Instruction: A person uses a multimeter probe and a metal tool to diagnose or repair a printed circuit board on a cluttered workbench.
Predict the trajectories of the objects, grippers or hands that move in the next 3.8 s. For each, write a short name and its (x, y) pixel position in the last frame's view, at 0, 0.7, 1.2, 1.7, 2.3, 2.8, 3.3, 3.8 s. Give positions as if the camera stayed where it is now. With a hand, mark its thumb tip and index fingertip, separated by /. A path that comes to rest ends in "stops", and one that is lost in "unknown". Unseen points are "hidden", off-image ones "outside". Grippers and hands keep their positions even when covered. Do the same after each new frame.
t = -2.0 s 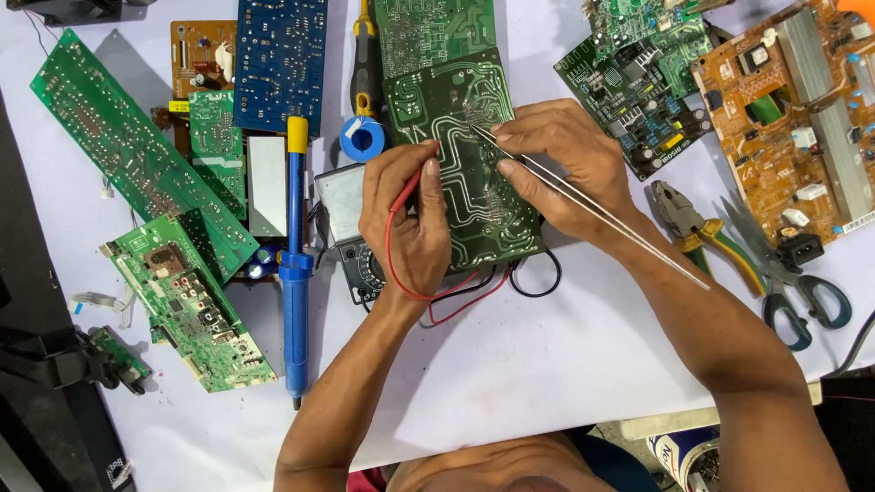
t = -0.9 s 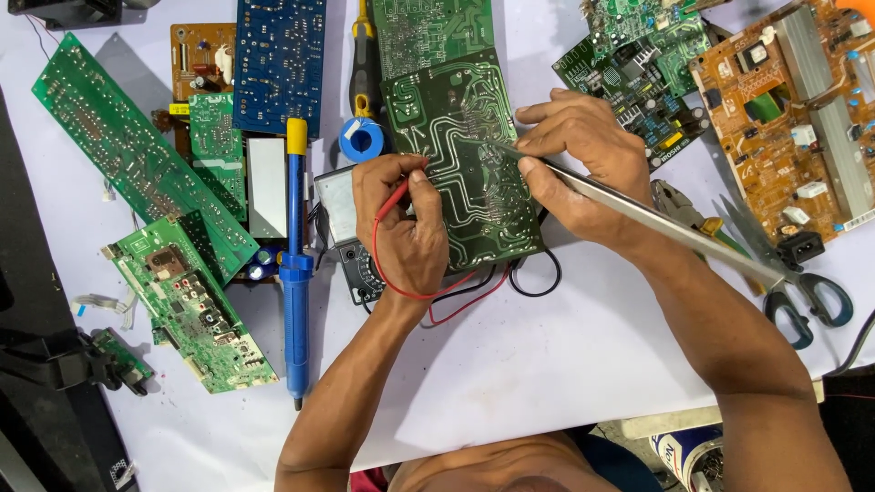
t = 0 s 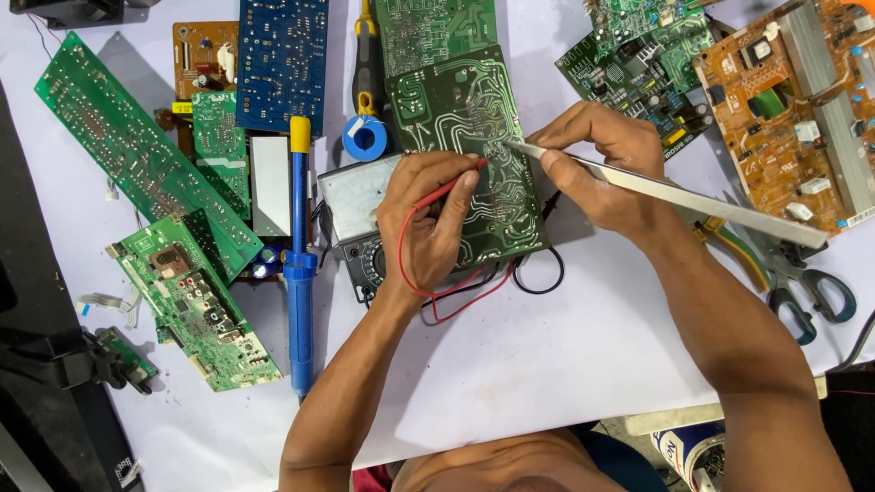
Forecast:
long metal tweezers: (664, 191) (669, 196) (617, 190) (636, 195) (645, 197) (610, 196) (614, 203) (642, 193)
red multimeter probe: (446, 189) (445, 188) (433, 174) stops
dark green circuit board with white traces: (468, 159) (468, 159) (468, 159) (471, 178) stops
left hand: (472, 172)/(475, 158) (472, 173)/(477, 155) (457, 162)/(459, 137) (466, 162)/(469, 143) (471, 165)/(477, 147) (468, 163)/(473, 145) (464, 162)/(469, 144) (461, 161)/(467, 143)
right hand: (546, 149)/(549, 148) (550, 152)/(551, 152) (531, 145)/(537, 128) (540, 143)/(541, 133) (539, 141)/(540, 140) (525, 144)/(524, 131) (529, 149)/(528, 139) (535, 137)/(532, 130)

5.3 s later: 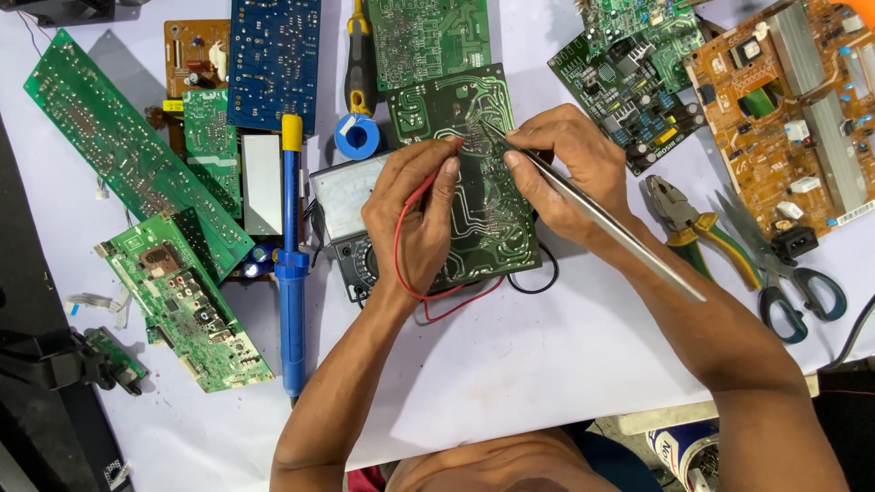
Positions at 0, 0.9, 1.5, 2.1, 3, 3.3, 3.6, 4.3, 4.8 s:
long metal tweezers: (593, 210) (598, 191) (603, 196) (618, 206) (626, 191) (613, 198) (620, 199) (626, 212) (611, 221)
right hand: (510, 149)/(512, 143) (518, 142)/(518, 127) (513, 151)/(511, 134) (512, 162)/(515, 150) (520, 150)/(519, 141) (520, 146)/(519, 137) (523, 150)/(519, 141) (523, 155)/(523, 151) (521, 156)/(519, 152)

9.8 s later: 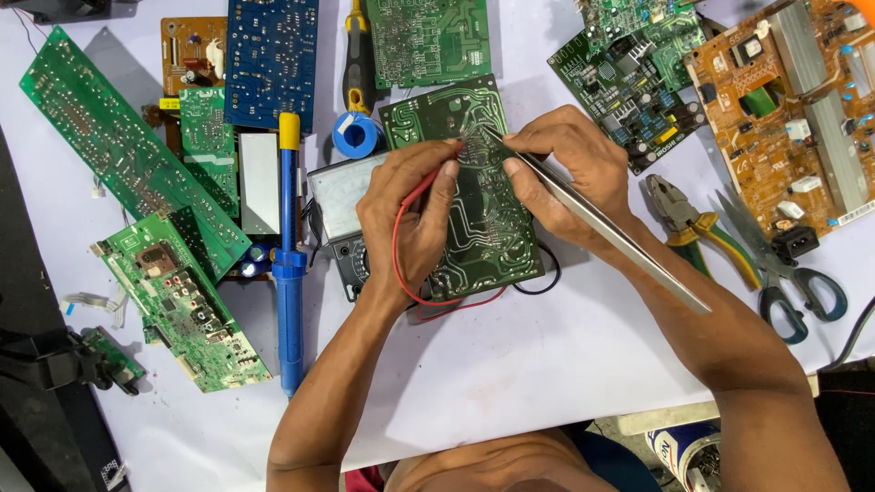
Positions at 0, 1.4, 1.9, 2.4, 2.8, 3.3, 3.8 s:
long metal tweezers: (596, 219) (599, 213) (610, 211) (606, 207) (605, 207) (616, 221) (593, 232)
red multimeter probe: (428, 179) (424, 179) (427, 180) (437, 182) (433, 181) (440, 183) (474, 195)
left hand: (453, 163)/(458, 145) (449, 160)/(454, 142) (453, 163)/(459, 144) (462, 167)/(468, 146) (460, 163)/(463, 142) (465, 170)/(463, 152) (478, 182)/(488, 162)
right hand: (509, 156)/(508, 144) (509, 156)/(507, 141) (514, 155)/(514, 143) (513, 153)/(516, 141) (515, 154)/(516, 142) (519, 162)/(522, 152) (508, 171)/(512, 165)

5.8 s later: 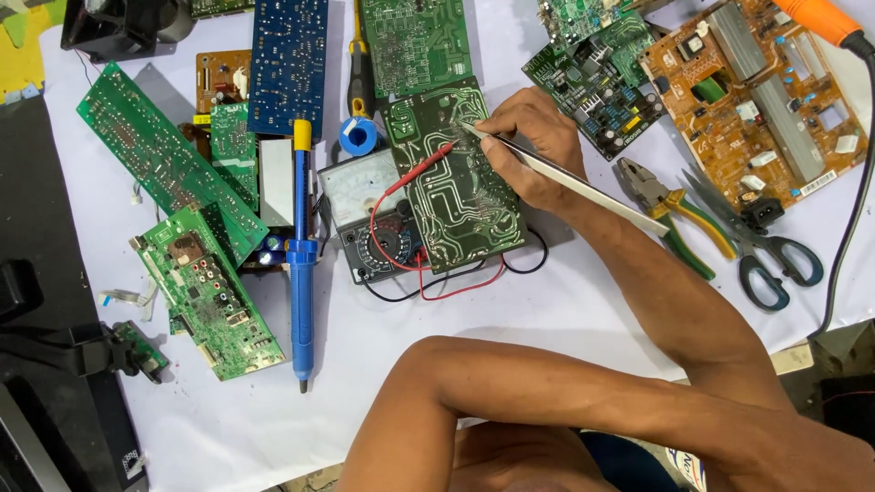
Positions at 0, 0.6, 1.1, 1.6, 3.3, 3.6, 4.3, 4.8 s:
long metal tweezers: (563, 178) (559, 185) (554, 184) (544, 193) (555, 188) (547, 197) (553, 191) (567, 180)
right hand: (484, 150)/(478, 141) (487, 145)/(485, 133) stops

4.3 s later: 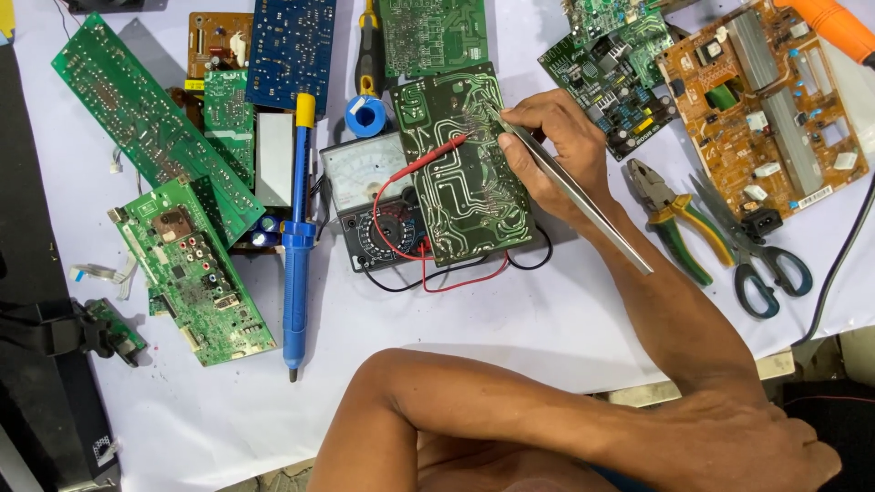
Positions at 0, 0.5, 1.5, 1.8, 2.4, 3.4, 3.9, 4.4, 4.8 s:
long metal tweezers: (571, 191) (587, 181) (590, 179) (583, 180) (575, 179) (586, 183) (588, 178) (588, 178) (594, 183)
red multimeter probe: (437, 153) (437, 153) (434, 143) (469, 140) (447, 156) stops
left hand: (800, 485)/(788, 480) (534, 321)/(516, 315) (445, 141)/(462, 125) (458, 153)/(465, 99) (471, 144)/(473, 119) (464, 139)/(467, 118) (460, 138)/(466, 123) (466, 140)/(471, 123) (465, 138)/(473, 123)

